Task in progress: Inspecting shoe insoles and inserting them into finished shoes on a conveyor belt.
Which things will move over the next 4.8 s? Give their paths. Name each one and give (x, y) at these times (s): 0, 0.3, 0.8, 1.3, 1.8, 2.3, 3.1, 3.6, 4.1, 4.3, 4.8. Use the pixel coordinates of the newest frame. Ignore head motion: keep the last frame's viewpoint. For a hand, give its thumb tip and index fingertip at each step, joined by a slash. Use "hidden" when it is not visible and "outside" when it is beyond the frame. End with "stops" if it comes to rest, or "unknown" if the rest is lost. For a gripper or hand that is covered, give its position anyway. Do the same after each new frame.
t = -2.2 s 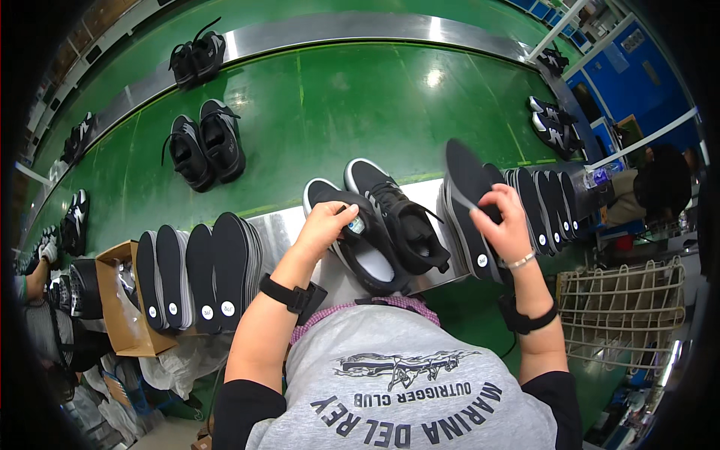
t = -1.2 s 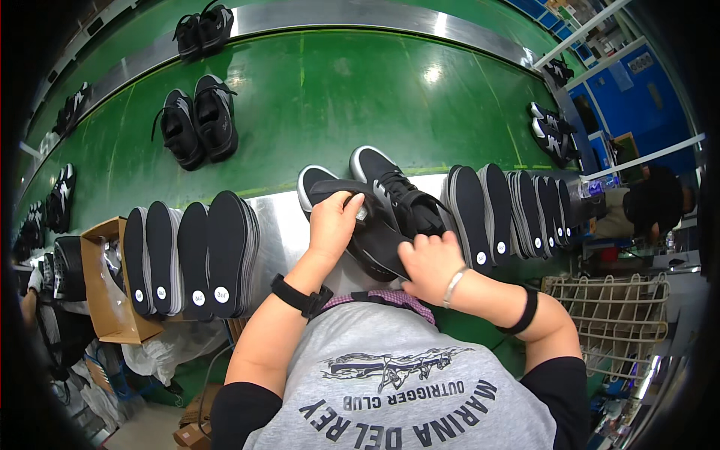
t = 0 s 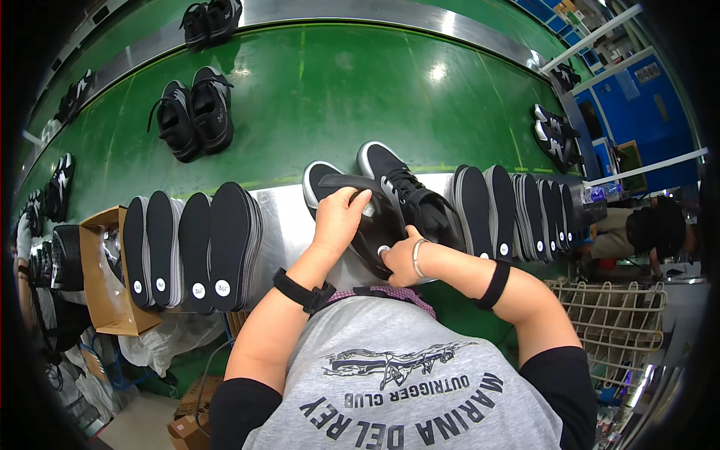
black and silver sneaker: (354, 222) (357, 219) (343, 221) (341, 220) (341, 220) (318, 194) (310, 203) stops
black and silver sneaker: (407, 198) (407, 198) (407, 198) (407, 198) (393, 205) (390, 211) (401, 212) (404, 221) (402, 216) stops
black insole with size sticker: (376, 236) (355, 243) (355, 243) (355, 243) (355, 243) hidden hidden hidden hidden hidden hidden
black insole with size sticker: (503, 209) (503, 209) (503, 209) (503, 209) (503, 209) (503, 209) (496, 207) (515, 204) (448, 265) (439, 241) (435, 235)
left hand: (367, 192)/(363, 193) (362, 204)/(363, 202) (348, 197)/(349, 200) (219, 218)/(222, 211) (329, 256)/(318, 233) (348, 266)/(345, 244) (400, 227)/(398, 200) (417, 209)/(409, 201) (418, 204)/(412, 203) stops
right hand: (394, 281)/(391, 258) (370, 226)/(370, 231) (376, 228)/(375, 233) (444, 212)/(443, 207) (415, 246)/(425, 228) (432, 210)/(412, 224) (486, 226)/(503, 213) (507, 220)/(516, 216) (424, 253)/(429, 251) (446, 270)/(450, 252) (423, 247)/(423, 246)

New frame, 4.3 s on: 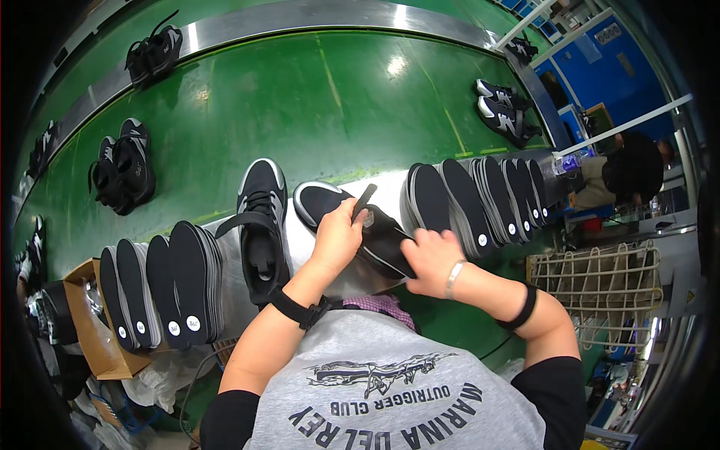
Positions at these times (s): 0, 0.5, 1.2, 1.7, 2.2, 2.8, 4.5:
black and silver sneaker: (358, 228) (358, 223) (355, 231) (363, 231) (347, 235) (348, 234) (234, 125)
black insole with size sticker: (389, 250) (383, 244) (373, 236) (369, 249) (369, 249) hidden hidden
left hand: (365, 212)/(361, 209) (364, 211)/(359, 209) (362, 215)/(358, 211) (359, 217)/(358, 219) (349, 214)/(350, 214) (275, 279)/(282, 271) (279, 167)/(272, 146)
right hand: (411, 273)/(412, 254) (386, 251)/(387, 250) (407, 262)/(404, 259) (379, 250)/(375, 245) (388, 233)/(383, 239) (377, 293)/(379, 284) (461, 206)/(457, 202)

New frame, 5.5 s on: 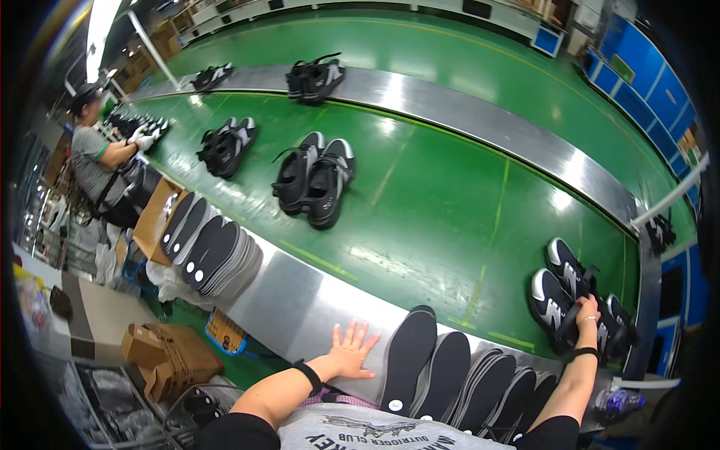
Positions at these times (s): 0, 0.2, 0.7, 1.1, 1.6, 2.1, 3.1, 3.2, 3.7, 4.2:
black and silver sneaker: (554, 306) (553, 304) (455, 264) (300, 297) (281, 299) (289, 301) stops
black and silver sneaker: (574, 276) (571, 272) (491, 244) (324, 301) stops
black insole with size sticker: (408, 358) (408, 358) (408, 358) (408, 358) (407, 351) (337, 334) (298, 327) (298, 327) stops
left hand: (372, 375)/(376, 335) (373, 374)/(377, 333) (365, 373)/(373, 330) (289, 315)/(292, 298) (282, 343)/(292, 305) (304, 301)/(306, 296) (307, 288)/(311, 292) stops
right hand: (581, 308)/(578, 302) (578, 309)/(576, 302) (496, 302)/(497, 281) (317, 325)/(329, 324) (397, 359)/(420, 356) (332, 367)/(344, 370) (296, 336)/(301, 331) (303, 335)/(309, 331) (307, 343)/(312, 342) (285, 356)/(310, 338)

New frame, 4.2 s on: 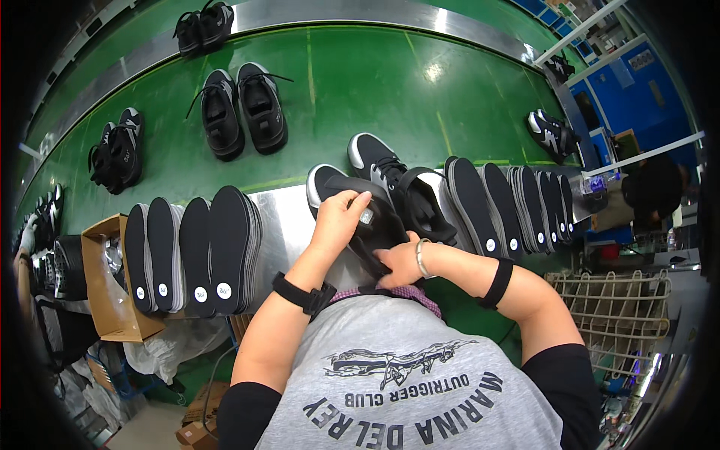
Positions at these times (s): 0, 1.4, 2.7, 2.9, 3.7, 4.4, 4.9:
black and silver sneaker: (358, 222) (320, 218) (316, 207) (318, 210) (305, 195) stops
black and silver sneaker: (401, 189) (401, 189) (401, 189) (396, 190) (398, 205) (399, 210) (400, 214)
black insole with size sticker: (377, 237) (326, 229) hidden hidden hidden hidden hidden
black insole with size sticker: (472, 205) (472, 205) (472, 205) (472, 205) (496, 202) (441, 264) (430, 235)
left hand: (369, 193)/(364, 201) (328, 181)/(323, 181) (353, 273)/(335, 251) (356, 281)/(343, 262) (398, 230)/(407, 196) (414, 198)/(409, 197) (407, 196)/(399, 192)
right hand: (385, 285)/(382, 254) (432, 239)/(430, 237) (341, 293)/(340, 274) (419, 229)/(420, 218) (491, 221)/(504, 208) (425, 248)/(429, 248) (446, 265)/(452, 260)

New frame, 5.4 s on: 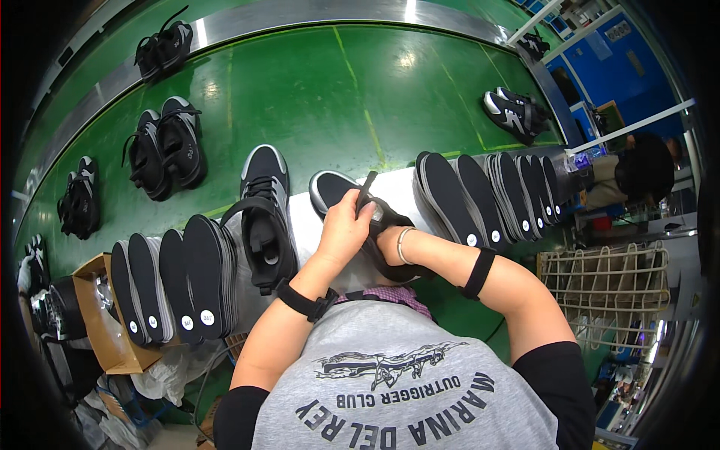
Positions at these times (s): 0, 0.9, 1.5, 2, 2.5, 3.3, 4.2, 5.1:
black and silver sneaker: (266, 218) (266, 218) (266, 218) (266, 218) (266, 218) (296, 221) (309, 219) (320, 226)
black and silver sneaker: (364, 223) (364, 224) (364, 225) (346, 214) (357, 219) (355, 207) stops
black insole with size sticker: hidden hidden hidden hidden hidden (314, 238) (330, 243) (334, 244)
small translucent label film: hidden hidden (382, 224) (395, 262) hidden hidden hidden hidden
left hand: (372, 205)/(364, 200) (369, 206)/(364, 201) (371, 212)/(370, 213) (389, 268)/(388, 251) (86, 295)/(75, 296) (294, 199)/(293, 207) (302, 203)/(306, 221) (316, 208)/(319, 220)
right hand: (391, 256)/(390, 253) (405, 281)/(403, 260) (389, 229)/(388, 232) (402, 268)/(404, 267) (383, 288)/(394, 265) (336, 292)/(319, 260) (352, 297)/(338, 263) (406, 245)/(402, 239)

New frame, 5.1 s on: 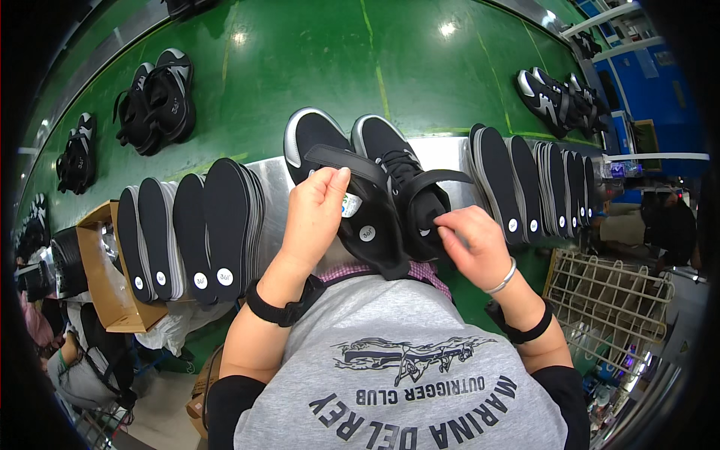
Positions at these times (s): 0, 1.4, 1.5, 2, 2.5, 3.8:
black and silver sneaker: (347, 193) (333, 187) (332, 187) (330, 187) (335, 189) (336, 190)
left hand: (346, 171)/(346, 186) (342, 168)/(338, 180) (342, 168)/(338, 180) (334, 168)/(334, 182) (335, 163)/(335, 176) (341, 171)/(341, 167)
right hand: (446, 230)/(443, 222) (365, 218)/(365, 206) (363, 214)/(363, 205) (360, 218)/(361, 207) (357, 207)/(358, 206) (373, 221)/(379, 218)

